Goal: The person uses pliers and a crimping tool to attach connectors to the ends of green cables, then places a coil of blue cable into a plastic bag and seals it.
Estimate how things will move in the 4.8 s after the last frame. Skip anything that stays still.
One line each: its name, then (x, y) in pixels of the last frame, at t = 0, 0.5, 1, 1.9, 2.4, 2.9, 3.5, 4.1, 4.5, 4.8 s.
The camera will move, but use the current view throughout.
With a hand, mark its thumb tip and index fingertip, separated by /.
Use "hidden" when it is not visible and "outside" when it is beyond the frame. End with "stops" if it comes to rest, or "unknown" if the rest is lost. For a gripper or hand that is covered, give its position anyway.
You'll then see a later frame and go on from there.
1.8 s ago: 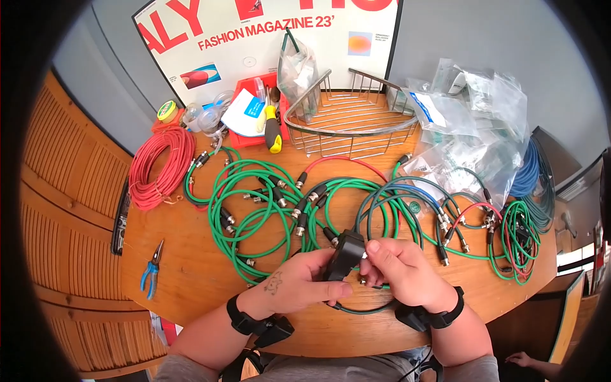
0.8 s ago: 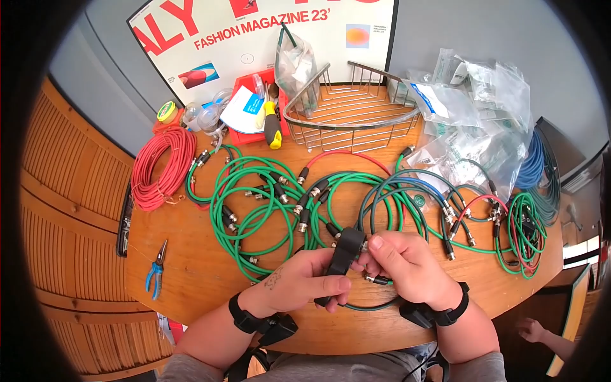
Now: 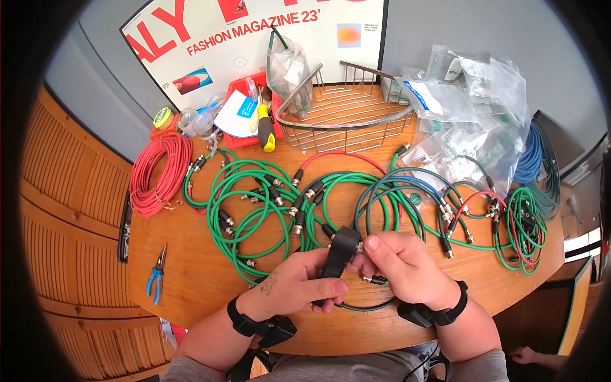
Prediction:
small silver connector: (360, 246) (362, 248) (361, 247) (362, 244) (361, 245) (362, 245) (363, 251) (371, 263) stops
left hand: (344, 285)/(354, 269) (346, 283)/(356, 271) (346, 282)/(355, 271) (347, 282)/(356, 268) (346, 283)/(354, 267) (345, 283)/(355, 267) (348, 288)/(355, 268) (342, 306)/(357, 278) stops
right hand: (366, 244)/(359, 265) (361, 251)/(364, 261) (361, 250)/(365, 257) (364, 248)/(368, 259) (364, 245)/(362, 259) (365, 242)/(362, 262) (370, 235)/(364, 271) (380, 245)/(373, 283) (378, 250)/(374, 288) (379, 250)/(373, 287)

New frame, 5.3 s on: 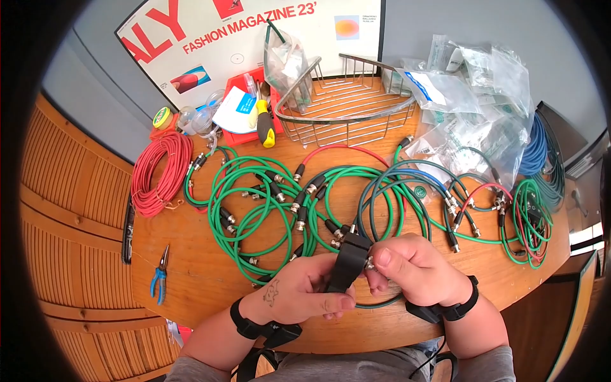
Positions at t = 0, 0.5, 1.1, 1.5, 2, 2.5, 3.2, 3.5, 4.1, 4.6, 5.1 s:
black crimping tool: (349, 262) (344, 253) (343, 280) (342, 286) (345, 258) (347, 254) (348, 251) (348, 253) (258, 197) (250, 211) (262, 218)
small silver connector: (370, 263) (370, 250) (370, 280) (364, 284) (370, 251) (367, 248) (369, 246) (366, 255) (355, 262) (343, 231) hidden
bunch of blue and dark green cables: (402, 187) (402, 187) (402, 187) (402, 187) (402, 187) (402, 187) (402, 187) (402, 187) (402, 187) (400, 203) (303, 264)
left hand: (352, 305)/(360, 279) (352, 290)/(354, 266) (350, 298)/(359, 258) (345, 295)/(357, 263) (350, 305)/(357, 270) (352, 293)/(364, 262) (353, 289)/(364, 263) (353, 287)/(365, 267) (252, 197)/(278, 186) (251, 220)/(274, 211) (264, 221)/(282, 232)
right hand: (377, 254)/(374, 285) (368, 261)/(373, 250) (365, 291)/(367, 274) (364, 296)/(365, 286) (365, 264)/(372, 249) (370, 242)/(365, 263) (371, 241)/(364, 261) (367, 251)/(366, 257) (360, 268)/(370, 266) (345, 237)/(346, 217) (206, 105)/(214, 90)

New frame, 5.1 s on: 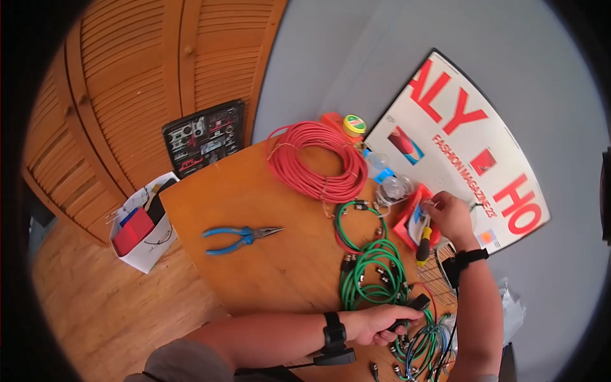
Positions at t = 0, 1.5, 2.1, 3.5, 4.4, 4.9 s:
black crimping tool: (412, 309) (407, 302) (408, 300) (423, 195) (425, 210) (425, 210)
blue-handled pliers: (243, 237) (385, 225) (425, 209) (418, 221) stops
left hand: (419, 314)/(415, 324) (414, 303)/(411, 314) (413, 303)/(411, 314) (411, 302)/(420, 299) (411, 300)/(418, 299) (413, 296)/(420, 301)
right hand: (430, 208)/(436, 203) (412, 195)/(408, 206) (439, 182)/(436, 195) (419, 201)/(423, 211) (450, 249)/(441, 250) (469, 341)/(461, 339)

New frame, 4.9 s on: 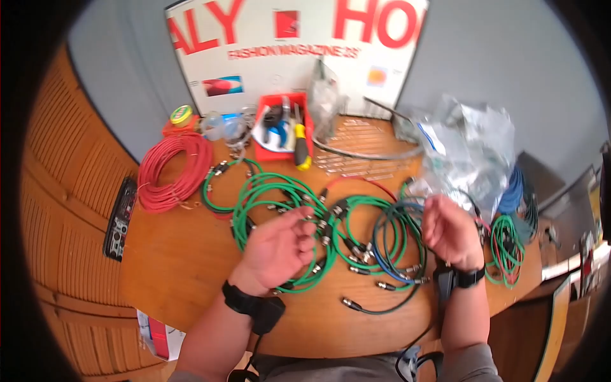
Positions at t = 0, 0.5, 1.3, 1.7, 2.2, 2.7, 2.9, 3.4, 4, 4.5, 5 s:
black crimping tool: (273, 117) (273, 117) (293, 106) (273, 113) stops
clear plastic connector container: (238, 131) (238, 131) (238, 131) (238, 131) (239, 131) (241, 126) (240, 130) (244, 119) (245, 124) (246, 118) (248, 118)
bunch of blue and dark green cables: (398, 244) (406, 242) (413, 233) stops
left hand: (292, 215)/(310, 211) (333, 277)/(358, 275) (294, 113)/(291, 101) (268, 83)/(256, 80) (253, 114)/(251, 102) (257, 113)/(253, 102) (257, 110)/(243, 102) (254, 114)/(250, 101) (255, 111)/(246, 101) (254, 112)/(248, 103) (255, 113)/(253, 102)
right hand: (441, 203)/(428, 207) (421, 201)/(415, 204) stops

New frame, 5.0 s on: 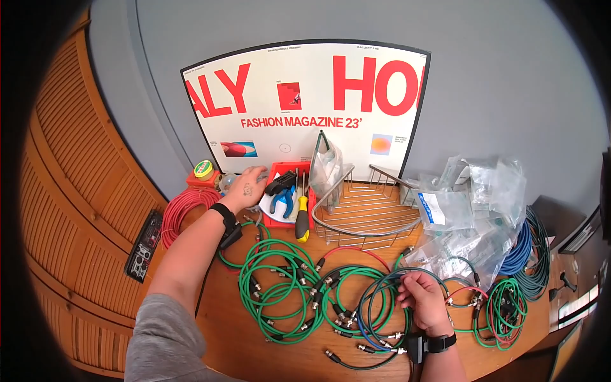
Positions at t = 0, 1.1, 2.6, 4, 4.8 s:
clear plastic connector container: (260, 183) hidden (311, 361) stops
left hand: (266, 180)/(265, 168) (268, 186)/(268, 170) (299, 373)/(304, 344) (294, 370)/(293, 345) (299, 375)/(299, 350)
right hand: (408, 279)/(404, 279) (407, 280)/(401, 280) (303, 376)/(318, 346) (301, 377)/(308, 353) (307, 375)/(329, 366)

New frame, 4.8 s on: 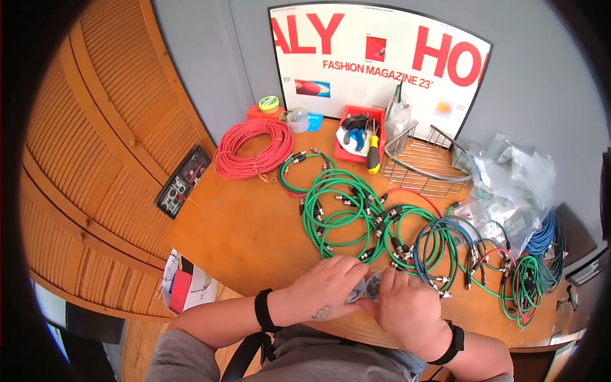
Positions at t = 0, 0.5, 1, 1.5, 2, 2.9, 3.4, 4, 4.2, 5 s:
clear plastic connector container: (368, 287) (344, 233) (329, 100) (318, 114) (326, 121) stops
left hand: (356, 304)/(366, 271) (338, 263)/(328, 219) (333, 109)/(320, 92) (322, 124)/(323, 113) (360, 143)/(370, 159) (404, 242)/(405, 258) (407, 243)/(408, 257) (412, 253)/(419, 261) (412, 257)/(417, 262) (410, 246)/(415, 258)
right hand: (366, 304)/(395, 290) (420, 331)/(435, 303) (450, 352)/(456, 340) (460, 354)/(466, 340) (469, 326)/(466, 317) (475, 251)/(465, 246) stops

